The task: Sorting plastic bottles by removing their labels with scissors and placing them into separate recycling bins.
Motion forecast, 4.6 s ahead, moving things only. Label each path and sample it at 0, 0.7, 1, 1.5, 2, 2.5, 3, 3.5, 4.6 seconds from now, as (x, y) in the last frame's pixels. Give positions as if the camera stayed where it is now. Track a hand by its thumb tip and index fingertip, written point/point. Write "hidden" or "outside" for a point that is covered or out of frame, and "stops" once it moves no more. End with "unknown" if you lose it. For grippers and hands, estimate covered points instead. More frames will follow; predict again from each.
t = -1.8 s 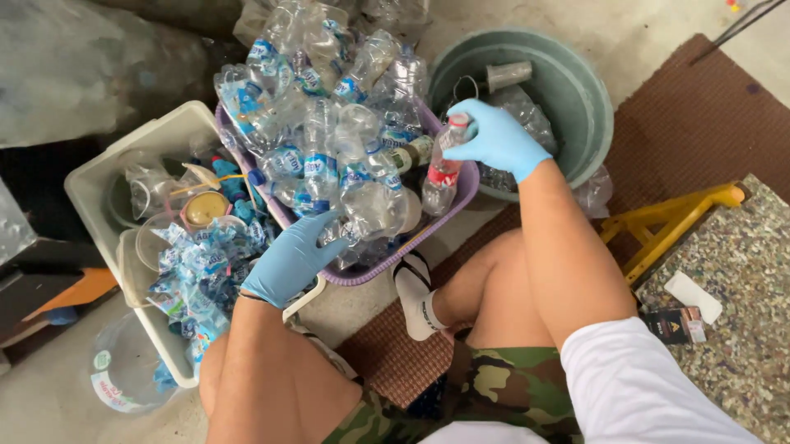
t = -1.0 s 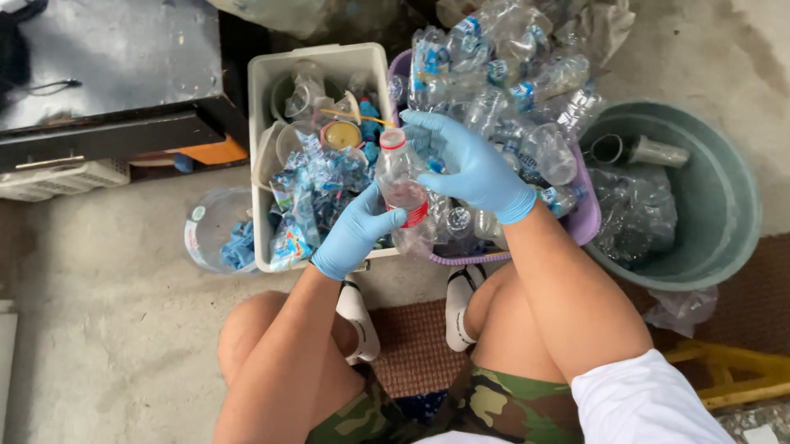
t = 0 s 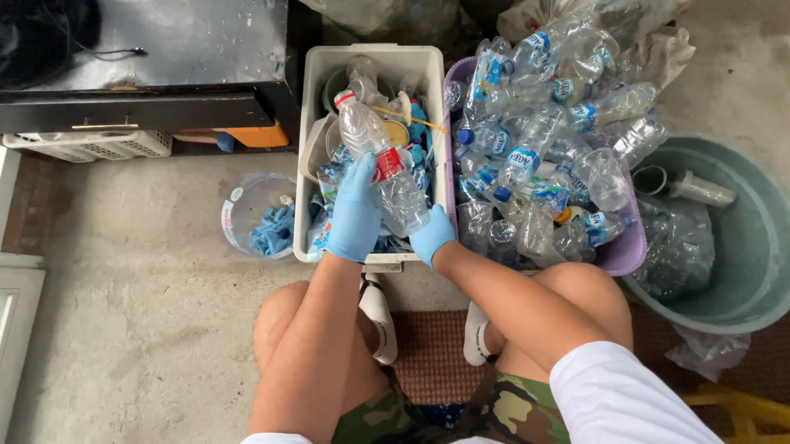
clear plastic bottle with red neck ring: (384, 164) (378, 159) (385, 164) (381, 167) (383, 170) (377, 171) (338, 164) (344, 164) (429, 177)
red bottle label: (388, 164) (385, 158) (389, 166) (386, 171) (386, 176) (382, 175) (344, 161) (351, 165) (435, 190)
dark-handled scissors: hidden (475, 189) (468, 212) (452, 232) (444, 234) (440, 233) (446, 220) (429, 235) hidden
left hand: (381, 151)/(379, 135) (376, 149)/(379, 139) (366, 156)/(391, 146) (380, 162)/(382, 143) (380, 174)/(376, 148) (377, 173)/(373, 150) (337, 149)/(326, 137) (346, 152)/(335, 141) (429, 177)/(414, 142)
right hand: (411, 222)/(421, 223) (495, 220)/(488, 168) (463, 229)/(460, 201) (456, 248)/(449, 247) (445, 255)/(439, 251) (429, 254)/(433, 249) (448, 243)/(458, 228) (434, 242)/(438, 240) (417, 229)/(442, 156)

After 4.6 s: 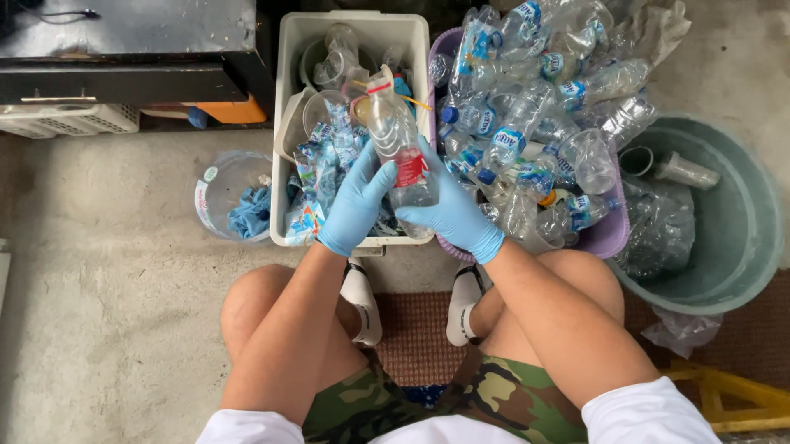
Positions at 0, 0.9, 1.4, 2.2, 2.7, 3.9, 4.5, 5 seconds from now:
clear plastic bottle with red neck ring: (402, 155) (410, 151) (407, 155) (407, 148) (400, 144) (414, 144) (414, 144) (431, 141)
red bottle label: (409, 169) (413, 165) (410, 165) (395, 159) (395, 159) (394, 155) (386, 167) (321, 143)
left hand: (401, 155)/(386, 117) (415, 179)/(400, 170) (387, 164)/(377, 162) (360, 155)/(362, 169) (380, 153)/(372, 164) (397, 162)/(393, 156) (397, 166)/(390, 152) (334, 146)/(324, 132)
right hand: (391, 210)/(418, 133) (403, 202)/(434, 133) (395, 209)/(421, 139) (401, 205)/(428, 154) (399, 196)/(423, 139) (415, 182)/(432, 135) (407, 193)/(431, 138) (436, 172)/(446, 135)

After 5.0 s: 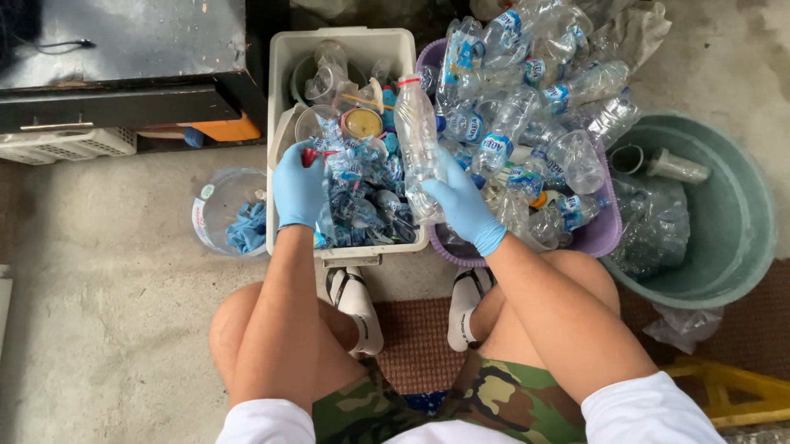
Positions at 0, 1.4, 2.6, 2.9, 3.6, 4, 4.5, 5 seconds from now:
clear plastic bottle with red neck ring: (420, 150) (670, 178) (629, 265) stops
red bottle label: (312, 157) (328, 179) stops
clear Aqua bottle with blue label: (504, 132) (504, 132) (504, 132) (504, 132) (504, 132) (500, 123) (469, 121) (413, 131)
blue bottle cap: (476, 180) (476, 180) (476, 180) (476, 180) (476, 180) (472, 180) (417, 169) (342, 151)
left hand: (324, 159)/(314, 146) (466, 212)/(462, 190) (484, 221)/(470, 201) (483, 218)/(469, 200) (430, 230)/(421, 209) (403, 257)/(396, 233) (420, 196)/(399, 146) (356, 155)/(347, 133)
right hand: (424, 180)/(433, 144) (668, 180)/(689, 176) (686, 255)/(677, 273) (672, 208)/(672, 206) (507, 134)/(536, 122) (479, 122)/(514, 121) (455, 106)/(489, 111) (444, 125)/(489, 81)

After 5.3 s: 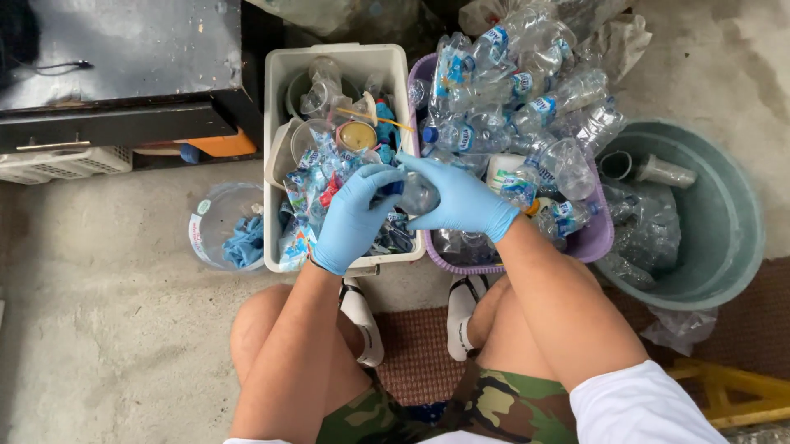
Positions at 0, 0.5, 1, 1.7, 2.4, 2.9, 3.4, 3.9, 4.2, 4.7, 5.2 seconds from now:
clear Aqua bottle with blue label: (420, 194) (423, 199) (432, 208) (434, 210) (426, 206) (423, 201) (425, 196) (412, 205) (407, 204) (405, 200) (403, 193)
blue bottle cap: (391, 186) (400, 191) (406, 204) (410, 208) (399, 201) (391, 194) (283, 177) (195, 212) hidden hidden hidden
left hand: (402, 191)/(403, 170) (409, 195)/(406, 176) (411, 216)/(416, 180) (417, 222)/(428, 181) (413, 218)/(403, 174) (401, 202)/(396, 180) (298, 183)/(290, 166) (206, 205)/(206, 212) (225, 223)/(220, 231) (271, 179)/(264, 176) (428, 209)/(399, 151)
right hand: (406, 228)/(396, 164) (418, 223)/(408, 186) (422, 237)/(420, 202) (427, 239)/(423, 206) (421, 226)/(420, 199) (416, 228)/(411, 189) (416, 221)/(405, 183) (403, 234)/(394, 193) (399, 232)/(389, 192) (394, 226)/(387, 187) (391, 172)/(403, 141)

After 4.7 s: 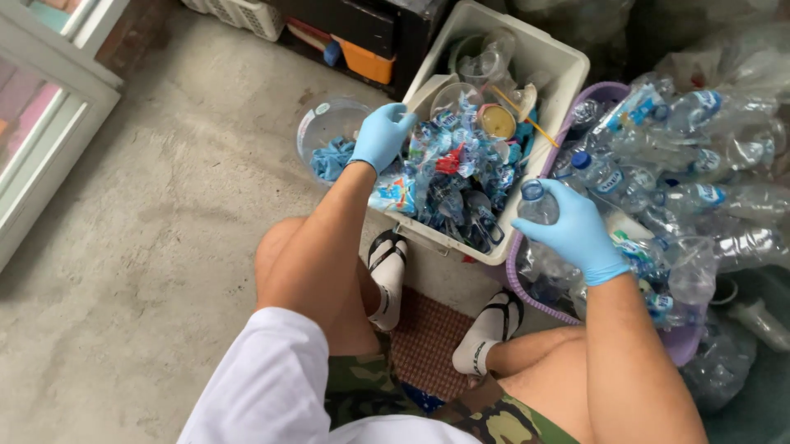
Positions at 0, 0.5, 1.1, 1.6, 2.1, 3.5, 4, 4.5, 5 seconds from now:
dark-handled scissors: (483, 220) hidden hidden (480, 214) (522, 217) (615, 236) (575, 243) (565, 244) (556, 239)
clear Aqua bottle with blue label: (539, 208) (553, 202) (495, 141) (499, 140) (507, 129) (549, 137) (564, 151) (533, 145) (539, 142)
left hand: (416, 118)/(407, 112) (568, 229)/(569, 159) (523, 141)/(503, 106) (530, 140)/(506, 103) (535, 124)/(515, 94) (547, 119)/(559, 103) (569, 149)/(573, 134) (542, 165)/(547, 115) (549, 163)/(554, 118)
right hand: (514, 225)/(528, 187) (562, 176)/(586, 153) (487, 216)/(493, 206) (490, 224)/(491, 224) (545, 225)/(548, 223) (604, 230)/(617, 206) (582, 267)/(561, 244) (575, 268)/(560, 246) (552, 260)/(541, 241)

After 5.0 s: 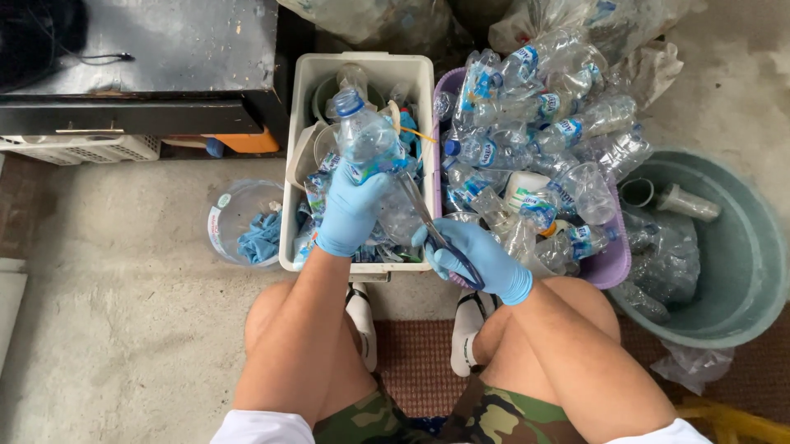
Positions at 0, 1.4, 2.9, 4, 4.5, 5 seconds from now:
dark-handled scissors: (434, 232) (404, 236) hidden hidden hidden hidden
clear Aqua bottle with blue label: (375, 160) (335, 151) (440, 178) stops
left hand: (391, 174)/(377, 135) (347, 143)/(331, 118) (440, 196)/(414, 174) (408, 174)/(406, 168) (404, 177)/(400, 179) (415, 177)/(404, 174)
right hand: (433, 253)/(421, 240) (407, 252)/(414, 252) (417, 206)/(456, 135) (415, 219)/(444, 149) (426, 207)/(446, 153) (432, 201)/(451, 148)

